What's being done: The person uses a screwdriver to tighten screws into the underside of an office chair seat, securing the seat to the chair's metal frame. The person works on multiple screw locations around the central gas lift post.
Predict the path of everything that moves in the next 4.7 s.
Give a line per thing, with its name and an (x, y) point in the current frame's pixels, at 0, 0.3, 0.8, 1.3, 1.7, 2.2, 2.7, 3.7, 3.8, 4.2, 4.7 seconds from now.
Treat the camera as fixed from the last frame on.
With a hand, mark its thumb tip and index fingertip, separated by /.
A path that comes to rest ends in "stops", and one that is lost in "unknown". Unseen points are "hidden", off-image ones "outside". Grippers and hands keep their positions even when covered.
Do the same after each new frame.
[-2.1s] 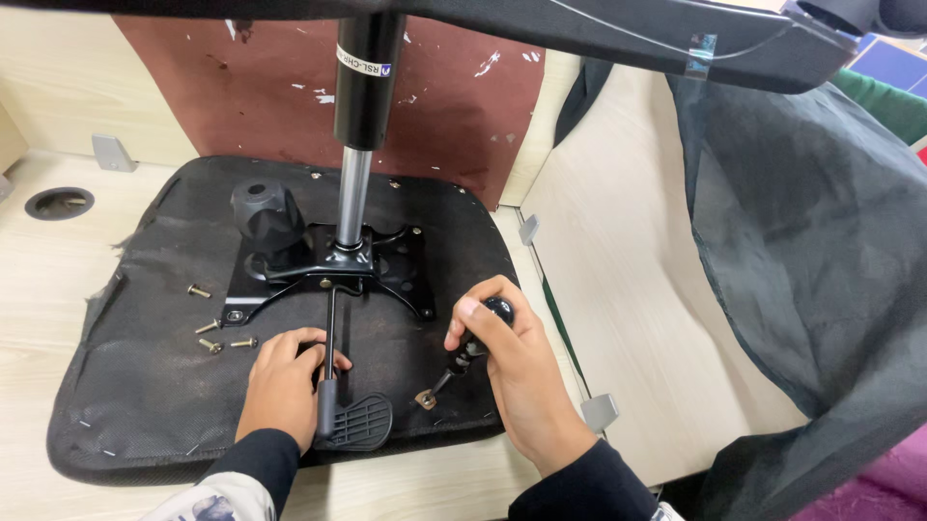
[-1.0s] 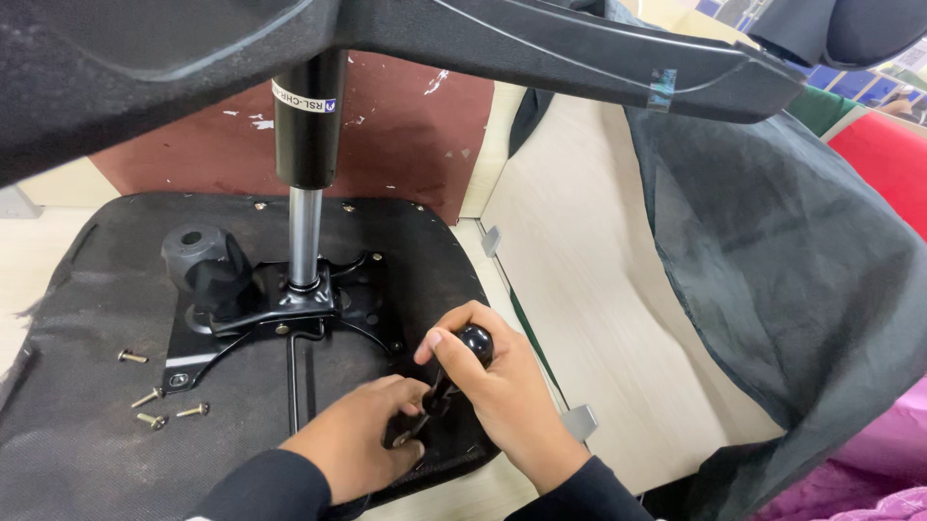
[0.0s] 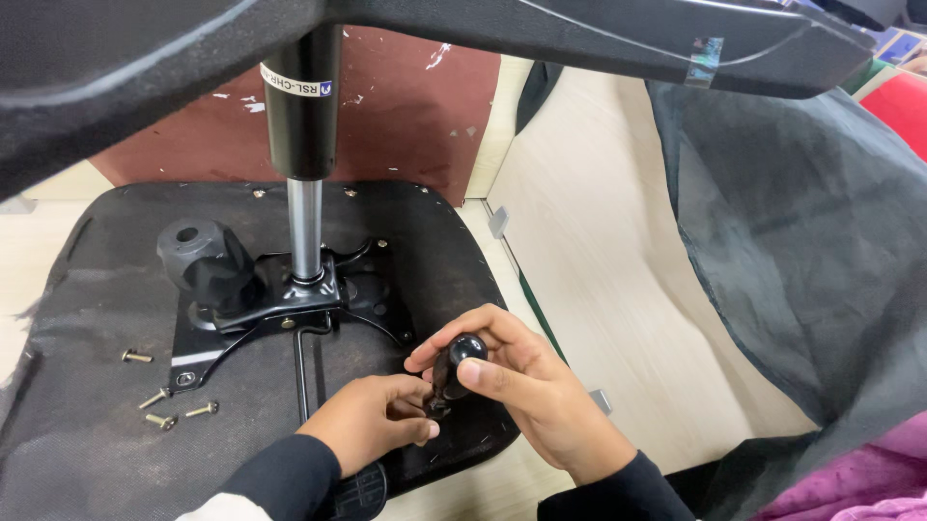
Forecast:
black-handled screwdriver: (452, 376) (451, 378) (468, 386) (463, 381) (460, 387) (463, 382) (463, 372) (472, 389) (470, 390) (472, 394) (486, 401)
left hand: (435, 430)/(441, 398) (426, 451)/(429, 434) (423, 446)/(427, 433) (426, 443)/(424, 437) (424, 446)/(425, 432) (426, 446)/(430, 437) (469, 413)/(455, 354) (448, 436)/(439, 373) (439, 431)/(431, 379) (440, 452)/(436, 424) (438, 445)/(440, 419)
right hand: (462, 363)/(441, 348) (450, 361)/(475, 337) (458, 375)/(457, 347) (505, 346)/(467, 351) (468, 366)/(473, 348) (460, 345)/(460, 346) (495, 334)/(474, 325) (479, 417)/(471, 370) (483, 418)/(472, 373) (471, 401)/(500, 373) (496, 422)/(493, 380)

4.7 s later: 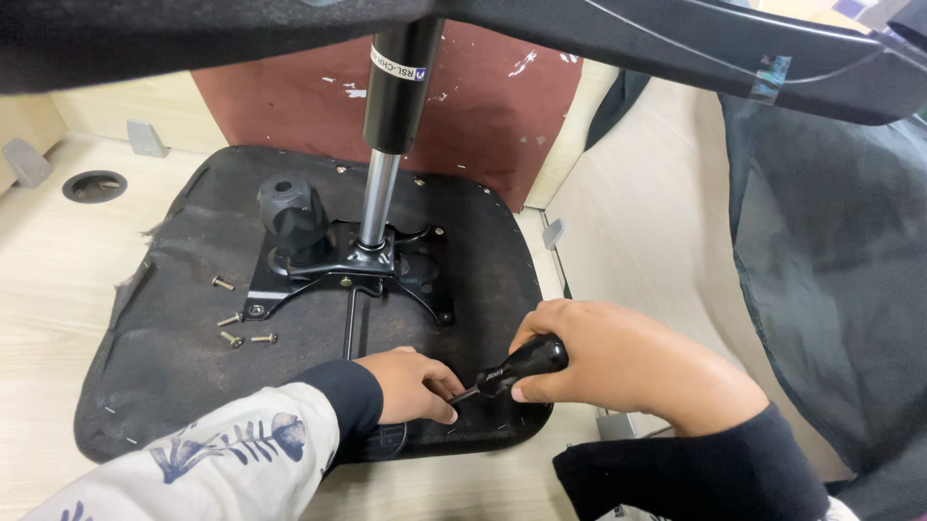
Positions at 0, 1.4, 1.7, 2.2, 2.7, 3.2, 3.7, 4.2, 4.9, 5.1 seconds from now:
black-handled screwdriver: (504, 375) (492, 369) (484, 378) (492, 358) (484, 367) (499, 373) (476, 361) (461, 353) (487, 360) (476, 366)
left hand: (450, 417)/(456, 396) (452, 416)/(452, 402) (450, 411)/(450, 398) (449, 410)/(450, 396) (448, 405)/(439, 398) (447, 413)/(442, 405) (439, 397)/(438, 390) (437, 390)/(437, 392) (430, 397)/(446, 391) (430, 397)/(446, 393)
right hand: (510, 394)/(514, 360) (548, 280)/(542, 347) (542, 299)/(521, 364) (522, 330)/(507, 312) (478, 350)/(506, 330) (501, 335)/(511, 312) (500, 308)/(492, 321) (507, 335)/(489, 310) (497, 321)/(536, 268) (487, 323)/(498, 318)

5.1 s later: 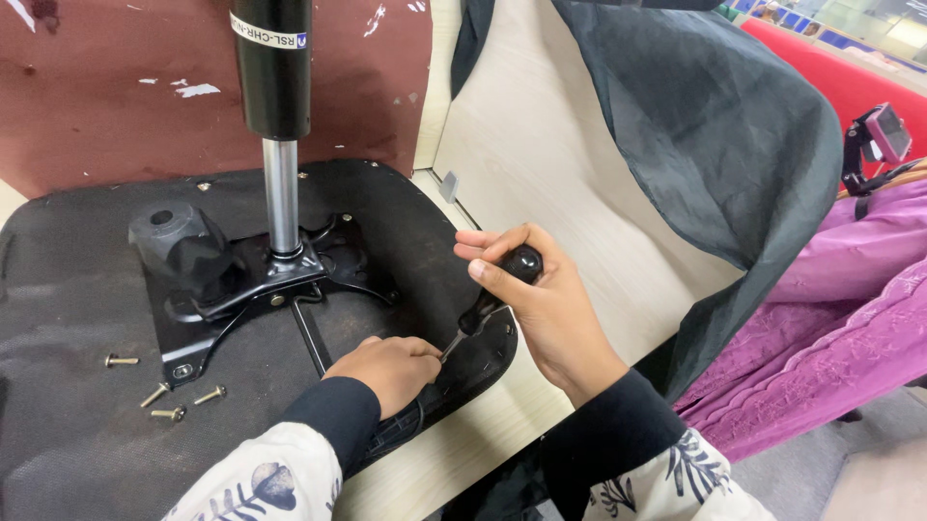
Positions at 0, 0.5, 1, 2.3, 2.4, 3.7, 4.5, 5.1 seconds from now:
black-handled screwdriver: (484, 307) (476, 306) (479, 314) (473, 321) (475, 318) (443, 305) (451, 308) (473, 309)
left hand: (432, 365)/(439, 360) (438, 365)/(441, 363) (432, 370)/(443, 364) (432, 375)/(440, 374) (434, 382)/(448, 378) (433, 384)/(420, 368) stops
right hand: (479, 267)/(487, 259) (520, 244)/(479, 255) (491, 246)/(505, 252) (479, 262)/(494, 269) (482, 259)/(496, 265) (446, 290)/(433, 265) (449, 304)/(475, 272) (493, 318)/(491, 283)

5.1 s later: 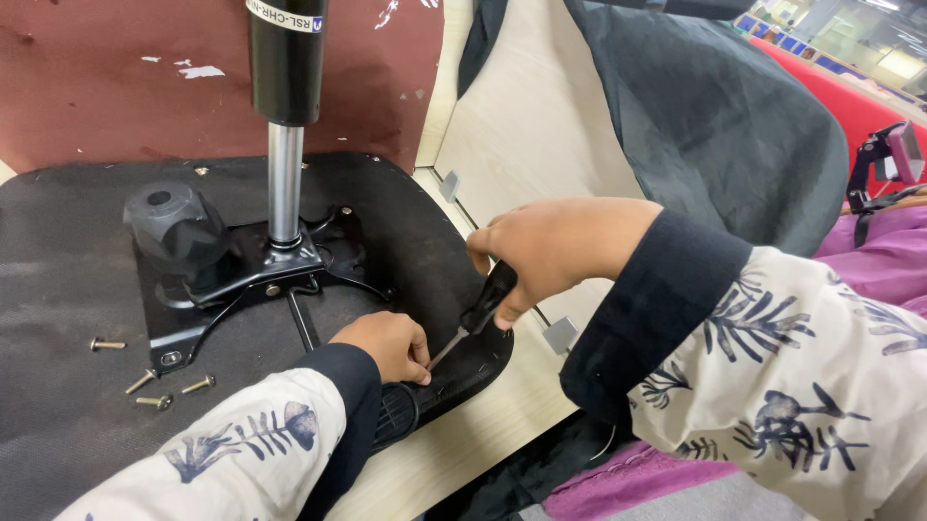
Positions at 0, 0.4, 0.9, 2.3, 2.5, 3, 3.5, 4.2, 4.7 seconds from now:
black-handled screwdriver: (479, 310) (461, 319) (464, 327) (467, 298) (459, 290) (454, 299) (460, 303) stops
brass-colored screw: (197, 385) (197, 385) (197, 385) (197, 385) (211, 368) (247, 326) (283, 283) (362, 285) (399, 287)
left hand: (424, 381)/(420, 369) (423, 381)/(418, 365) (424, 382)/(419, 364) (388, 324)/(393, 321) (273, 328)/(272, 298) (218, 376)/(213, 365) (285, 291)/(279, 284) (414, 293)/(398, 281) (407, 295)/(391, 288)
right hand: (500, 319)/(499, 284) (489, 327)/(471, 295) (470, 320)/(508, 288) (490, 315)/(478, 321) (477, 306)/(467, 311) (476, 310)/(465, 327) (484, 315)/(470, 326) stops

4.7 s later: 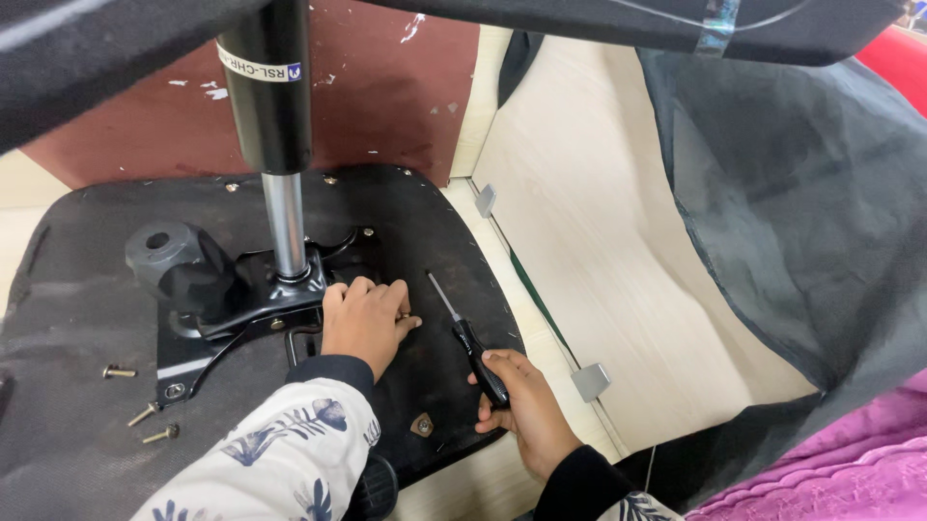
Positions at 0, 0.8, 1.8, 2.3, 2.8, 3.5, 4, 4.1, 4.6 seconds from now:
black-handled screwdriver: (468, 339) (469, 345) (468, 340) (468, 340) (467, 340) (465, 343) (466, 342) (469, 343) (483, 301)
left hand: (418, 320)/(401, 312) (398, 323)/(395, 320) (401, 320)/(403, 317) (412, 324)/(416, 313) (404, 324)/(406, 318) (404, 325)/(408, 314) (401, 324)/(398, 294) (400, 327)/(398, 296) (407, 324)/(403, 302)
right hand: (490, 355)/(480, 365) (492, 359)/(480, 368) (491, 356)/(479, 364) (492, 354)/(479, 364) (489, 354)/(478, 370) (487, 360)/(476, 368) (480, 367)/(476, 364) (479, 375)/(485, 352) (496, 300)/(512, 262)

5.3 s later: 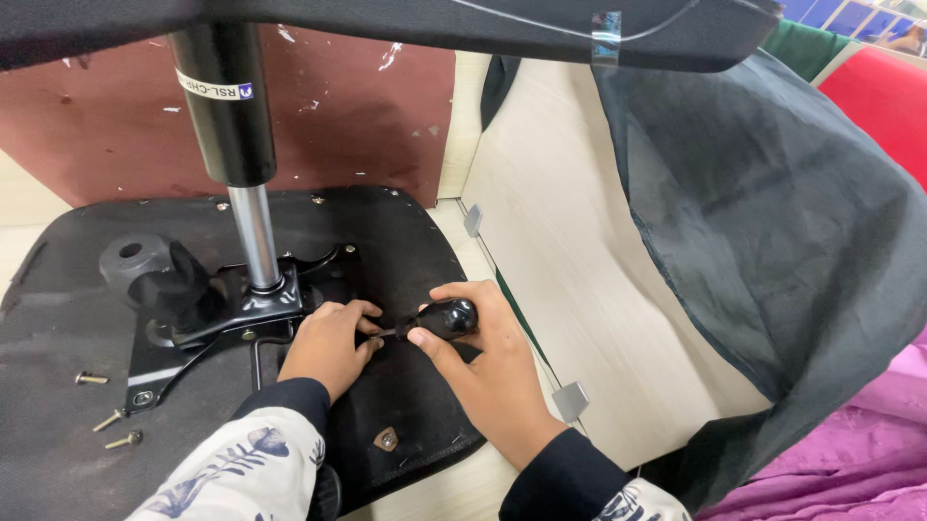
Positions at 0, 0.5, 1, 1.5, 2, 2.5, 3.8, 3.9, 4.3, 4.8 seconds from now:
black-handled screwdriver: (426, 323) (421, 315) (403, 316) (390, 322) (376, 306) (382, 307) (368, 298) (366, 297) (359, 285) (360, 298)
left hand: (377, 341)/(373, 315) (376, 342)/(373, 320) (374, 341)/(376, 330) (371, 339)/(376, 329) (372, 342)/(374, 330) (372, 344)/(370, 332) (369, 332)/(370, 328) (370, 330)/(369, 329) (375, 337)/(362, 331) (379, 345)/(364, 334)
right hand: (416, 335)/(434, 296) (412, 321)/(436, 288) (393, 316)/(422, 286) (376, 327)/(406, 293) (369, 294)/(389, 272) (431, 260)/(404, 243) (394, 252)/(386, 242) (387, 253)/(382, 244) (370, 241)/(364, 232) (359, 242)/(378, 243)

